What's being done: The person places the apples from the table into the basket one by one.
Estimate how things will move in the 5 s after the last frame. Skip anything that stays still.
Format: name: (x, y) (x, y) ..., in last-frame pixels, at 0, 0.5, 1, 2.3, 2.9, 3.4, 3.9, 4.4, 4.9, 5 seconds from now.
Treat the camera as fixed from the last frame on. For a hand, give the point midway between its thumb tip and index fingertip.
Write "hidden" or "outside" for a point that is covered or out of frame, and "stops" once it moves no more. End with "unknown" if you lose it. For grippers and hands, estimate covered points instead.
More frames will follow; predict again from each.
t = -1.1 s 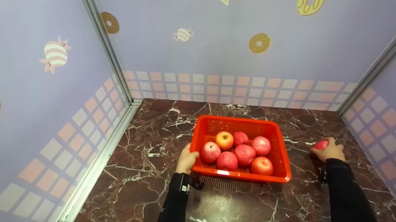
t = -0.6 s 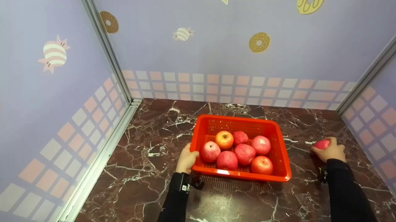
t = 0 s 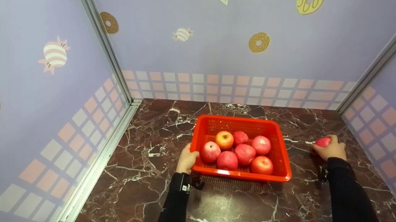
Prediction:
red apple: (323, 144) (319, 137) (312, 130) (283, 129) (272, 146) (258, 158) (246, 161) stops
right hand: (319, 139) (314, 133) (306, 125) (277, 125) (265, 142) (251, 155) (241, 155) (242, 152) stops

